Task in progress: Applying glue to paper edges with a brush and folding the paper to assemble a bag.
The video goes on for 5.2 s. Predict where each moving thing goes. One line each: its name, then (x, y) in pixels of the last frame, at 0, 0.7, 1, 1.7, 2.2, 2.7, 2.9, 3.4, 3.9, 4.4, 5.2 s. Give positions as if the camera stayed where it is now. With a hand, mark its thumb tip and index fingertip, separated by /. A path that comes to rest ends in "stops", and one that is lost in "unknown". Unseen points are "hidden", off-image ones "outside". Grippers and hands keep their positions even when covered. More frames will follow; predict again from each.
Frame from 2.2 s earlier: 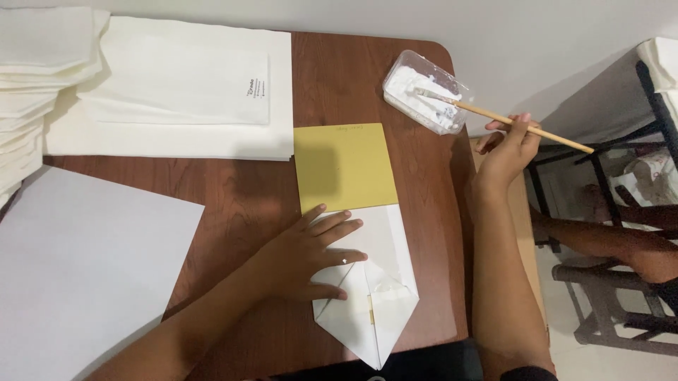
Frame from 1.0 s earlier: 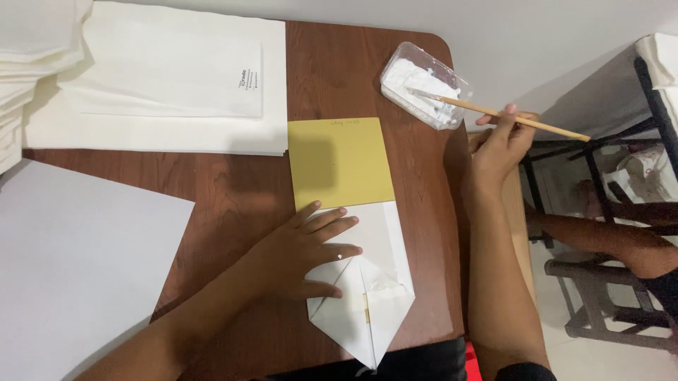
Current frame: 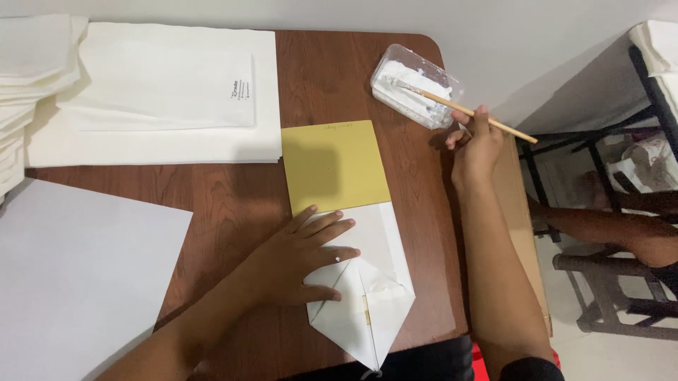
wooden glue brush: (466, 111) (472, 103) (467, 96) (451, 259) (463, 271) (461, 283) (472, 290) (466, 294) (462, 301) (464, 303) (470, 305)
left hand: (341, 299)/(355, 257) (340, 300)/(354, 256) (339, 297)/(352, 255) (333, 316)/(349, 253) stops
right hand: (483, 108)/(475, 117) (504, 108)/(494, 112) (552, 135)/(551, 140) (471, 253)/(466, 257) (493, 270)/(481, 269) (476, 284)/(470, 281) (495, 298)/(490, 291) (488, 298)/(481, 294) (479, 305)/(473, 299) (484, 307)/(478, 300) (477, 304)/(478, 302)

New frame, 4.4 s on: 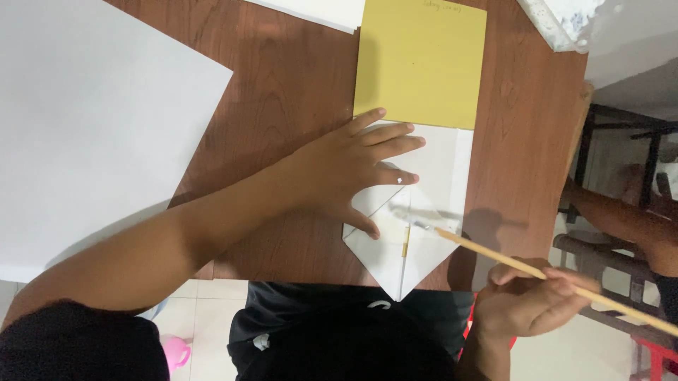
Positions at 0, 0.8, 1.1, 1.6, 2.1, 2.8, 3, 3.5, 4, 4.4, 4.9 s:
wooden glue brush: (538, 273) (546, 279) (547, 283) (548, 283) (538, 292) (533, 308) (545, 294) (542, 295) (542, 299) (528, 301) (529, 305)
right hand: (572, 287)/(552, 273) (566, 281)/(555, 277) (570, 287)/(558, 286) (571, 286)/(564, 286) (553, 289)/(549, 293) (571, 312)/(551, 305) (578, 309)/(569, 299) (579, 312)/(571, 303) (576, 309)/(562, 300) (576, 333)/(564, 314) (563, 326)/(552, 307)

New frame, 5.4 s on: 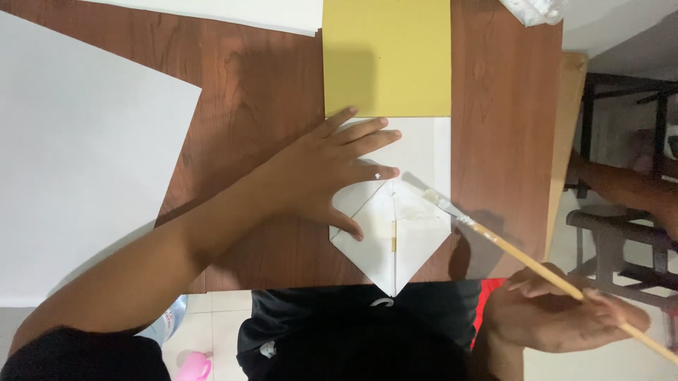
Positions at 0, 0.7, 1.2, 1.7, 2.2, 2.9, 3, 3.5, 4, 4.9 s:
wooden glue brush: (556, 282) (521, 293) outside (582, 8) stops
left hand: (362, 242)/(395, 173) (360, 244)/(396, 174) (367, 245)/(396, 175) (365, 247)/(392, 174) (370, 227)/(383, 175) (354, 214)/(351, 206) (352, 213)/(349, 209) (360, 221)/(362, 212) (359, 225)/(359, 224) (372, 230)/(374, 226)
right hand: (614, 322)/(592, 294) (578, 338)/(591, 354) outside (632, 4)/(598, 18) (510, 139)/(502, 146) (430, 222)/(426, 213) (436, 223)/(432, 215) (425, 228)/(424, 216) (426, 232)/(423, 220) (420, 235)/(421, 235)

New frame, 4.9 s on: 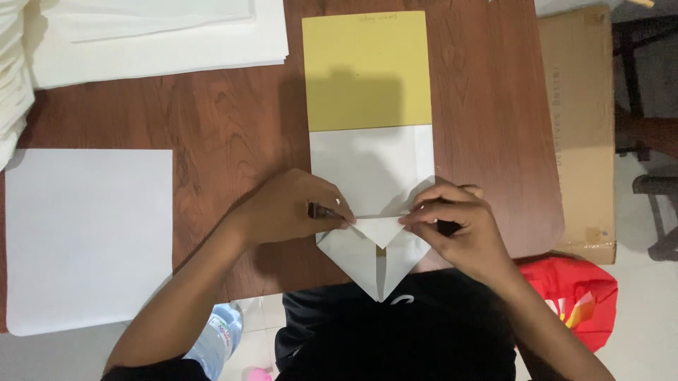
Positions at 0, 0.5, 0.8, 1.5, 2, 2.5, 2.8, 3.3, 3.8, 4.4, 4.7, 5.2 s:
left hand: (352, 225)/(356, 221) (353, 224)/(354, 217) (350, 223)/(351, 217) (337, 218)/(343, 227) (341, 219)/(340, 225) (344, 219)/(345, 218) (344, 220)/(344, 220) (344, 222)/(350, 218) (345, 218)/(345, 216) (350, 216)/(349, 217) (351, 216)/(350, 217) (351, 218)/(346, 221)
right hand: (406, 223)/(404, 222) (403, 220)/(404, 223) (406, 215)/(401, 221) (406, 212)/(410, 233) (422, 230)/(424, 230) (403, 221)/(401, 216) (401, 219)/(404, 224) (394, 218)/(397, 230) (395, 221)/(394, 233) (399, 239)/(398, 225) (400, 228)/(398, 218) (389, 230)/(393, 226)

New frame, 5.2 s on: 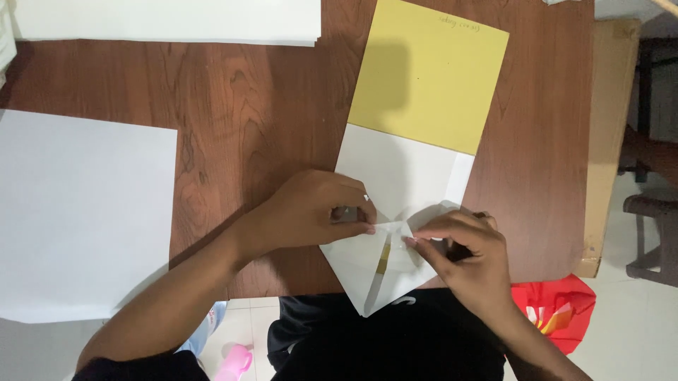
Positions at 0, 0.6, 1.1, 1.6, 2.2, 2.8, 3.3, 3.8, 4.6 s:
white paper bag with yellow card insert: (403, 169) (409, 168) (408, 167) (406, 169) (403, 182) (400, 183) (403, 187) (395, 196) (408, 182)
left hand: (372, 229)/(367, 231) (366, 241)/(361, 239) (365, 237)/(346, 240) (353, 247)/(355, 244) (352, 257)/(355, 241) (367, 239)/(371, 228) (361, 231)/(368, 235) (350, 224)/(358, 236) (370, 249)/(356, 235)
right hand: (407, 243)/(413, 239) (413, 245)/(412, 251) (412, 247)/(413, 262) (411, 262)/(404, 267) (382, 303)/(386, 282) (402, 285)/(393, 281) (403, 299)/(384, 276) (430, 284)/(428, 287) (400, 256)/(399, 261)

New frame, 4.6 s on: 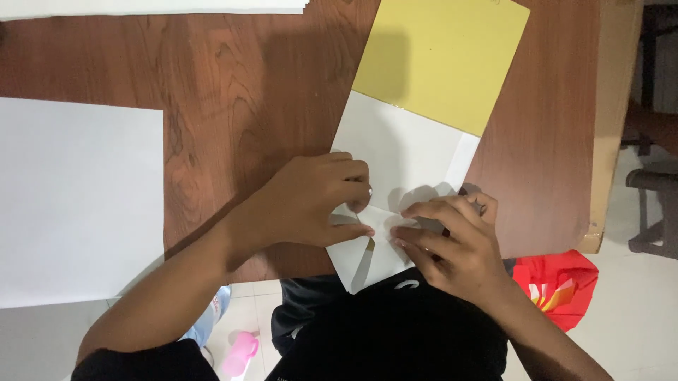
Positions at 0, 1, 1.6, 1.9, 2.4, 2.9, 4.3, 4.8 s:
white paper bag with yellow card insert: (405, 146) (430, 157) (539, 244) (669, 370) (669, 370) (669, 370) (669, 370) outside
white paper sheet: (79, 201) (79, 201) (79, 201) (79, 201) (73, 263) outside (214, 181) (259, 182)
left hand: (369, 228)/(354, 214) (371, 229)/(364, 207) (371, 239)/(366, 215) (316, 212)/(312, 199) (61, 166)/outside (192, 185)/(158, 162) (323, 287)/(322, 235) (402, 198)/(409, 173)
right hand: (399, 233)/(400, 238) (403, 228)/(413, 217) (420, 238)/(431, 212) (485, 229)/(483, 218) (610, 264)/(607, 260) (631, 250)/(631, 242) (525, 230)/(505, 220) (515, 201)/(507, 168)

